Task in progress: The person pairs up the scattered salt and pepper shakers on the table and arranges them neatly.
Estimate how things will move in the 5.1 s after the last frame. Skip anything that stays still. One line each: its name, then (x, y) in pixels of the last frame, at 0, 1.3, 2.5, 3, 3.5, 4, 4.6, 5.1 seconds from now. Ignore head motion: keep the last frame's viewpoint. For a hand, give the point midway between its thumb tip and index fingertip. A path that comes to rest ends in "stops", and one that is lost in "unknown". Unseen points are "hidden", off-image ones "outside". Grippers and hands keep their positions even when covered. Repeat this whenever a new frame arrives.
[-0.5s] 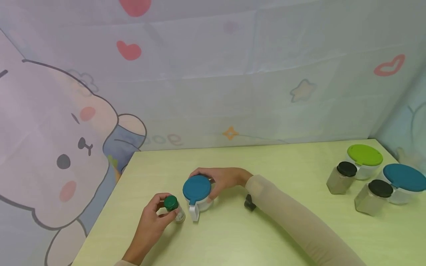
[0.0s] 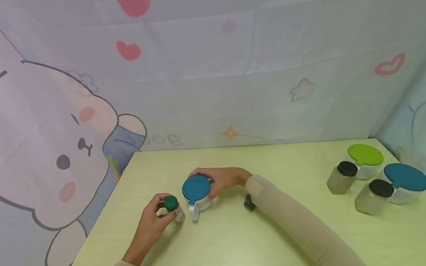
left hand: (178, 199) (178, 198) (180, 179) (189, 172) (201, 168) (213, 168) (225, 172) (234, 173)

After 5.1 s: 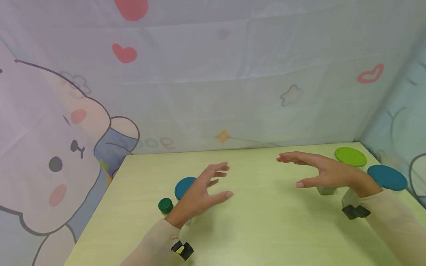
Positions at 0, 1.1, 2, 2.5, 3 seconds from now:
left hand: (228, 175) (250, 180) (273, 185) (282, 182) (288, 178)
right hand: (283, 166) (308, 164) (324, 161) (327, 159) (332, 156)

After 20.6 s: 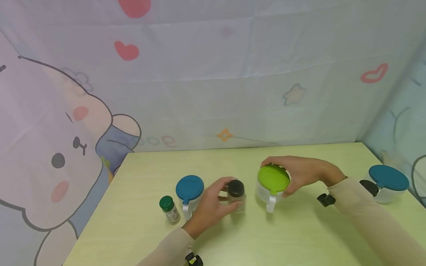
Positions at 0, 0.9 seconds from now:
white seasoning pot with lime-green lid: (273, 185) (261, 183)
right hand: (267, 179) (255, 177)

